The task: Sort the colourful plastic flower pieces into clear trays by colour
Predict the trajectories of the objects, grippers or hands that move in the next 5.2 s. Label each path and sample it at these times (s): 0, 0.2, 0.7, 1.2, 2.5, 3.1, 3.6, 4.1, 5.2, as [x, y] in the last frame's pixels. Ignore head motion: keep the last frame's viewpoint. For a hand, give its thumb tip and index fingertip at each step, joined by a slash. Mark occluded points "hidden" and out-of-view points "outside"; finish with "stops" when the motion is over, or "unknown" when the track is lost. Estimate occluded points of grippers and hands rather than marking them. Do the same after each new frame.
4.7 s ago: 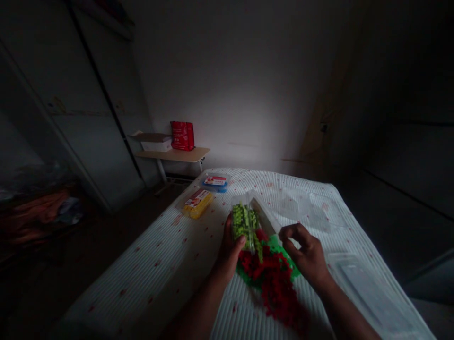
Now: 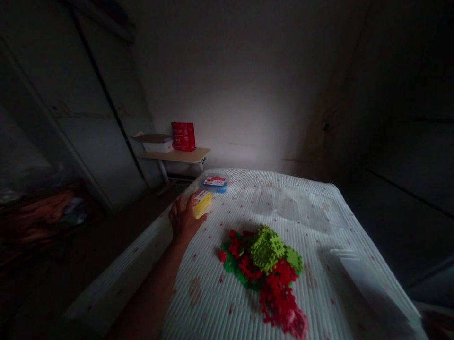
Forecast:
clear plastic tray: [200, 205] [199, 205] [202, 218] [233, 243] [233, 235] [249, 231] [255, 226] hidden [244, 211]
yellow plastic flower pieces: [202, 206] [201, 206] [205, 220] [232, 245] [231, 232] [249, 229] [253, 228] hidden [268, 246]
clear lid with label: [198, 196] [197, 198] [200, 209] [237, 227] [260, 216] [281, 236] [284, 234] [290, 238] [300, 237]
left hand: [204, 213]/[193, 195] [201, 213]/[190, 199] [192, 222]/[191, 210] [210, 225]/[219, 205] [219, 219]/[228, 216] [247, 209]/[250, 205] [265, 205]/[263, 202] unknown

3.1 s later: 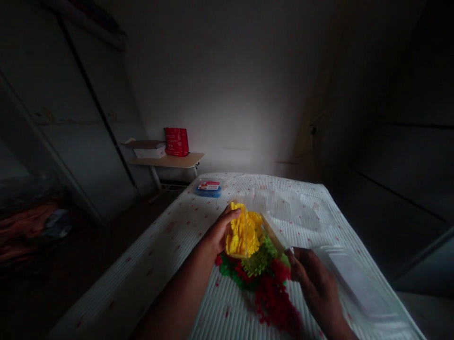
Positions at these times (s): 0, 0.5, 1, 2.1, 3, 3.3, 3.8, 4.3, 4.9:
clear plastic tray: [243, 232] [249, 227] hidden [238, 214] [229, 214] [234, 226] [233, 234] [261, 259] [252, 258]
yellow plastic flower pieces: [243, 231] [247, 230] hidden [260, 247] stops
clear lid with label: [273, 235] [276, 234] [282, 237] [291, 235] [304, 239] [304, 229] [274, 261] stops
left hand: [241, 211]/[244, 208] [257, 207]/[255, 204] unknown
right hand: [294, 260]/[291, 260] [295, 264]/[290, 261] [298, 268]/[294, 263] [314, 273]/[313, 265] [315, 267]/[320, 273] [315, 261]/[318, 267] [306, 283]/[293, 263] [320, 296]/[298, 270] [286, 290]/[272, 273]

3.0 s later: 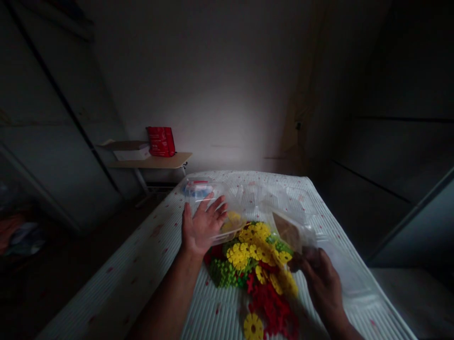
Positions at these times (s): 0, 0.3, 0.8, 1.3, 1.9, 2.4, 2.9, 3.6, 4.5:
clear plastic tray: [214, 212] [220, 223] [218, 232] [245, 253] [237, 254] [215, 201] [229, 199] [225, 199] [223, 199]
clear lid with label: [287, 230] [287, 220] [261, 253] stops
left hand: [190, 201]/[214, 193] [197, 206]/[223, 199] [190, 213]/[216, 197] [213, 235]/[226, 207] [210, 227]/[224, 211] [208, 197]/[207, 193] [214, 200]/[216, 201] [211, 198]/[216, 204] [233, 220]/[241, 216]
right hand: [299, 255]/[304, 260] [298, 249]/[302, 255] [292, 271]/[280, 254] [304, 281]/[283, 260] [270, 280]/[257, 265] [230, 204]/[225, 192] [272, 207]/[266, 202] [276, 281]/[262, 249] [272, 286]/[258, 255]

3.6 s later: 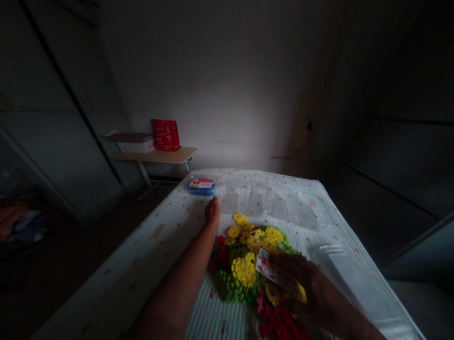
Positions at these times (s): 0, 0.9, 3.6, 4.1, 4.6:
clear plastic tray: [201, 188] [201, 188] [203, 188] [196, 207] [186, 229]
blue plastic flower pieces: [202, 191] [202, 191] [210, 190] [198, 213] [187, 237]
clear lid with label: [202, 182] [202, 182] [203, 183] [194, 199] [184, 222]
left hand: [217, 198]/[222, 206] [240, 224]/[248, 220] [208, 193]/[209, 189] [185, 217]/[192, 215] [171, 247]/[178, 237]

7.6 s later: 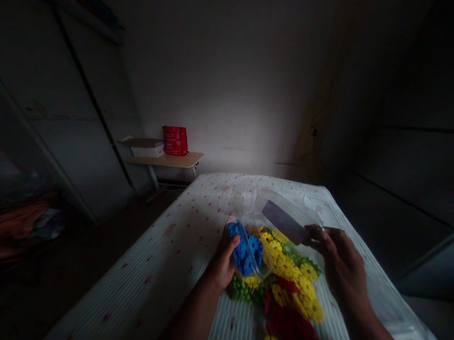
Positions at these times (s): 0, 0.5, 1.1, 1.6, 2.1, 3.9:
clear plastic tray: [248, 249] [259, 247] [261, 244] [249, 235] [241, 233] [211, 202]
blue plastic flower pieces: [246, 249] [258, 250] [267, 255] [267, 259] stops
clear lid with label: [285, 222] [290, 246] [293, 247] [292, 244] [292, 243] [290, 247]
left hand: [236, 234]/[231, 218] [254, 228]/[244, 210] [262, 225]/[246, 207] [248, 222]/[233, 202] [244, 231]/[225, 197] [202, 196]/[199, 195]
right hand: [320, 234]/[311, 234] [322, 256]/[314, 254] [323, 256]/[315, 257] [322, 259]/[316, 256] [318, 264]/[314, 258] [320, 273]/[313, 260]

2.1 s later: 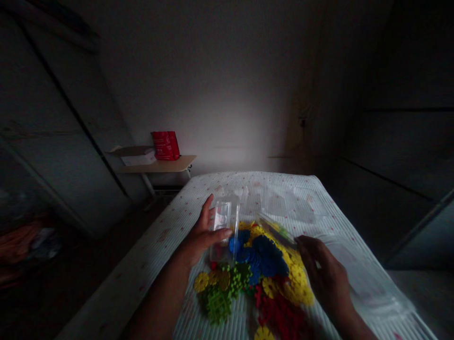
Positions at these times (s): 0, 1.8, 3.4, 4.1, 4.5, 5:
clear plastic tray: [224, 231] [202, 204] stops
clear lid with label: [279, 234] [278, 239] [363, 256] [349, 264] [348, 267] [353, 272]
stack of clear lids: [358, 279] [358, 279] [358, 279] [358, 279] [351, 270] [355, 275]
left hand: [228, 228]/[211, 198] [194, 199]/[191, 198] [179, 221]/[180, 218] stops
right hand: [301, 252]/[298, 246] [303, 260]/[297, 248] [423, 275]/[426, 278] [400, 284]/[404, 283] [360, 269]/[370, 262] [361, 273]/[374, 278]

